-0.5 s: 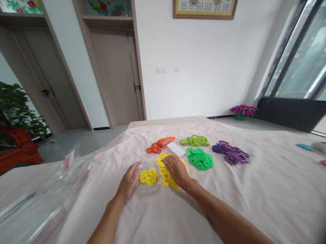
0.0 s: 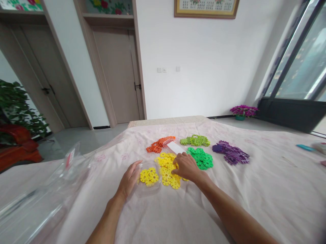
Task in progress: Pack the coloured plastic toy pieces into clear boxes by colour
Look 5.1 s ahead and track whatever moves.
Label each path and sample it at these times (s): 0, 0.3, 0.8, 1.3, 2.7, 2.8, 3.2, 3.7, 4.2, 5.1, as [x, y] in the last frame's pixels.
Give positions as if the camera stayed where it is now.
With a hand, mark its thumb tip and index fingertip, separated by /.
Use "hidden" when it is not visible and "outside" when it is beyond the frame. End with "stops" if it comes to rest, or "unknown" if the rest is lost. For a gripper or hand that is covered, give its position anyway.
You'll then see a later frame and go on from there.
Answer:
yellow snowflake toy piece: hidden hidden [172, 168] [162, 163] hidden hidden hidden hidden hidden hidden
right hand: [173, 173]/[174, 165] [172, 174]/[173, 165] [172, 173]/[173, 166] [164, 163]/[167, 163] [165, 181]/[170, 176] [165, 182]/[170, 176] [165, 182]/[168, 175] [165, 177]/[168, 173] [163, 167]/[160, 164] [165, 164]/[167, 168]

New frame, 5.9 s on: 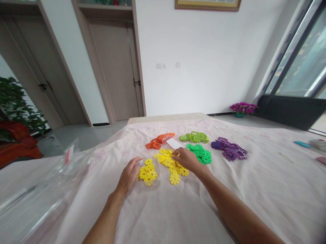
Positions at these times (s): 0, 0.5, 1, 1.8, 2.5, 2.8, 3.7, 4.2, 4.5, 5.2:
small bunch of yellow toy pieces: [174, 179] [174, 179] [174, 178] [150, 171] hidden hidden hidden hidden hidden hidden
right hand: [174, 157]/[173, 156] [174, 181]/[175, 166] [175, 185]/[172, 174] [163, 163]/[159, 157] [167, 166]/[169, 164] [169, 159]/[170, 162] [159, 162]/[156, 160] [168, 159]/[166, 153] [163, 163]/[162, 153] [160, 157]/[160, 159]

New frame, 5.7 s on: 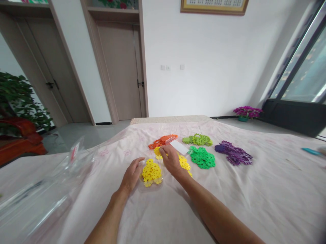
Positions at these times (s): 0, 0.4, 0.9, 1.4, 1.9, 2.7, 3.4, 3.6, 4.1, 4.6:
small bunch of yellow toy pieces: hidden hidden [184, 168] [184, 168] [166, 159] hidden hidden hidden hidden hidden
small bunch of yellow toy pieces: hidden hidden hidden hidden hidden [177, 173] [165, 154] [158, 161] hidden hidden

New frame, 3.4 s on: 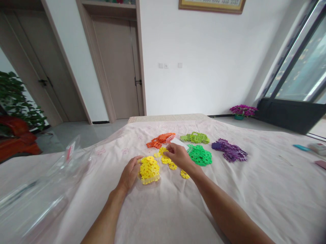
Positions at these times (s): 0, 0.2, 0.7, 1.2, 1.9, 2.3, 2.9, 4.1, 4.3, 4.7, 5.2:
small bunch of yellow toy pieces: [163, 152] [156, 159] hidden hidden hidden hidden hidden hidden hidden hidden hidden
small bunch of yellow toy pieces: hidden hidden hidden hidden [172, 162] [172, 162] [171, 162] [165, 160] [163, 153] [151, 166] hidden
right hand: [166, 154]/[168, 154] [160, 159]/[160, 157] [173, 162]/[172, 158] [174, 163]/[174, 160] [174, 164]/[174, 160] [173, 166]/[174, 161] [172, 166]/[173, 161] [169, 163]/[171, 163] [164, 154]/[168, 158] [158, 163]/[154, 162] [180, 170]/[175, 163]

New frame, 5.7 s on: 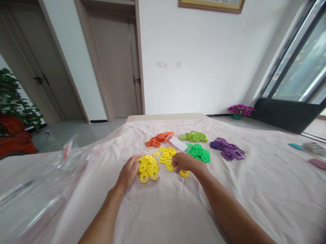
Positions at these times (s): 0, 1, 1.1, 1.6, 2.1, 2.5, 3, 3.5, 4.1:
yellow snowflake toy piece: [171, 167] [165, 168] [164, 169] [162, 159] hidden hidden hidden hidden hidden
right hand: [179, 171]/[175, 167] [170, 171]/[167, 165] [169, 169]/[166, 165] [165, 155]/[164, 156] [161, 156]/[159, 155] [162, 166]/[160, 158] [165, 159]/[162, 157] stops

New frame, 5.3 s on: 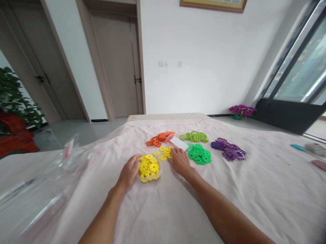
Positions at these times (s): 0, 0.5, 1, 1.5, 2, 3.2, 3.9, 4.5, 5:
right hand: [169, 158]/[171, 150] [171, 157]/[171, 158] [173, 155]/[172, 155] [163, 155]/[160, 152] [168, 156]/[166, 148] [169, 151]/[166, 149] [164, 154]/[161, 149] [164, 157]/[163, 156] [168, 154]/[166, 155]

